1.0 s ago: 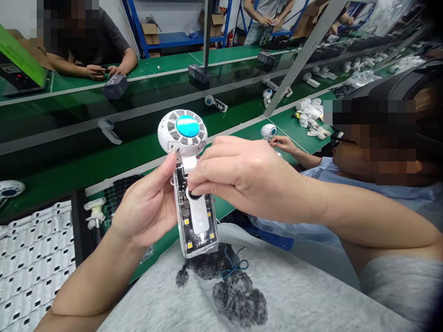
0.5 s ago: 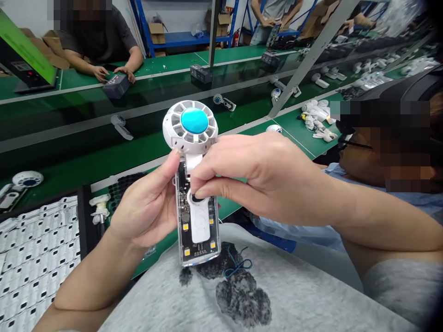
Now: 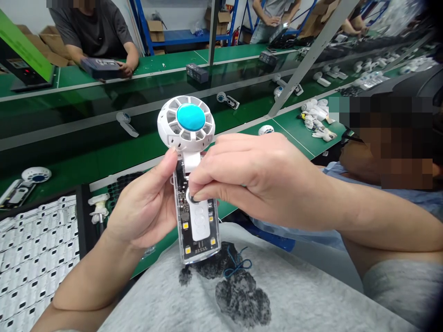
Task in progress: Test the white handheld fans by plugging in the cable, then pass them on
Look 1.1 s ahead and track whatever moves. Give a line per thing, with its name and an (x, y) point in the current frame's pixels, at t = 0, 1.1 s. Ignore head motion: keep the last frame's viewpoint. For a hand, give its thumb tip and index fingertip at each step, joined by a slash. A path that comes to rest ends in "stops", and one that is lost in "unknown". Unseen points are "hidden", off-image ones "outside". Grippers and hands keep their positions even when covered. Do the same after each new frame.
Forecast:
white handheld fan with clear handle: (193, 177) (181, 176)
left hand: (173, 151)/(203, 148) (163, 146)/(192, 141)
right hand: (194, 182)/(201, 196) (201, 204)/(181, 178)

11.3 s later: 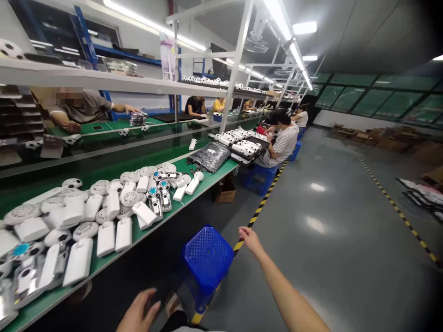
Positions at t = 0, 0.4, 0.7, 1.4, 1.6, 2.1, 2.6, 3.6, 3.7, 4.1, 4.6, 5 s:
white soccer-ball handheld fan: (195, 183) (195, 183) (195, 183) (195, 183) (195, 183) (198, 184) (200, 182) (202, 183) stops
left hand: (159, 301)/(160, 292) (163, 235)/(162, 231) unknown
right hand: (239, 227)/(239, 226) (219, 187)/(220, 186) (203, 166)/(203, 165) (200, 171)/(200, 170) (200, 171)/(201, 170) (206, 170)/(206, 171) (209, 175)/(209, 176) (200, 172)/(199, 172) stops

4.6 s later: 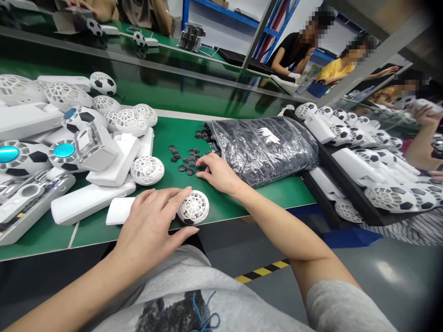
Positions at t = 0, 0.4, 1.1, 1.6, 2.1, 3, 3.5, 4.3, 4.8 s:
white soccer-ball handheld fan: (176, 208) (182, 209) (190, 208) (192, 207) (194, 203) (182, 194) (181, 195) (174, 192) (160, 198)
left hand: (191, 223)/(191, 190) (202, 223)/(196, 194) (210, 232)/(205, 196) (212, 225)/(204, 197) (213, 222)/(207, 199) (187, 230)/(198, 202) (190, 229)/(196, 204) (180, 228)/(182, 203) (162, 230)/(167, 208)
right hand: (198, 174)/(196, 170) (199, 174)/(199, 171) (223, 221)/(211, 226) (214, 223)/(214, 211) (215, 219)/(210, 196) (211, 175)/(205, 175) (191, 227)/(197, 224) (211, 170)/(209, 171) (171, 222)/(169, 222)

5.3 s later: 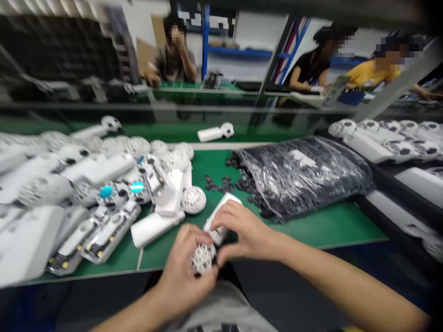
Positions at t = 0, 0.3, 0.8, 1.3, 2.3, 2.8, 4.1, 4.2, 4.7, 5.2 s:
white soccer-ball handheld fan: (213, 236) (209, 214) (242, 116) (305, 134) stops
white soccer-ball handheld fan: (155, 175) (155, 175) (154, 175) (172, 190) (210, 224) (210, 223) (218, 240) (217, 233) (218, 232) (220, 233)
left hand: (210, 260)/(212, 243) (196, 255)/(190, 204) (148, 195)/(172, 179) unknown
right hand: (216, 255)/(212, 226) (226, 201)/(219, 191) (232, 137)/(235, 126) (234, 206)/(229, 203) (244, 200)/(239, 200) (232, 232)/(234, 233) (232, 195)/(230, 193) (233, 197)/(233, 194) (265, 241)/(248, 245) (249, 243)/(250, 238)

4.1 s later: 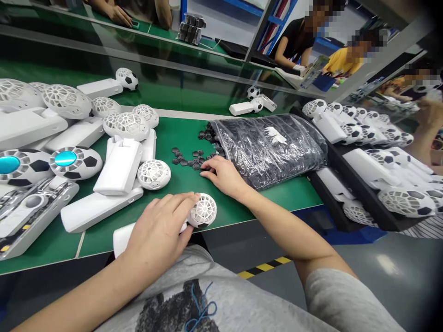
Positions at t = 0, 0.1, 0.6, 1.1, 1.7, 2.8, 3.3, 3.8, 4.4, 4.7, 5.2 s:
white soccer-ball handheld fan: (181, 219) (180, 213) (183, 213) (186, 215) (187, 211) (201, 208) (178, 203) (178, 208) (174, 208) (176, 204) (177, 201)
left hand: (184, 220)/(199, 199) (181, 218)/(200, 199) (200, 228)/(199, 193) (210, 220)/(200, 196) (213, 218)/(201, 201) (221, 252)/(231, 227) (178, 241)/(193, 212) (179, 244)/(192, 214) (182, 244)/(192, 214) (180, 242)/(191, 216) (181, 239)/(190, 216)
right hand: (202, 172)/(201, 170) (203, 174)/(203, 171) (229, 218)/(211, 223) (213, 220)/(214, 215) (214, 221)/(212, 200) (200, 153)/(197, 154) (212, 206)/(207, 207) (201, 243)/(188, 239) (184, 245)/(186, 245) (183, 244)/(193, 241) (182, 243)/(192, 230)

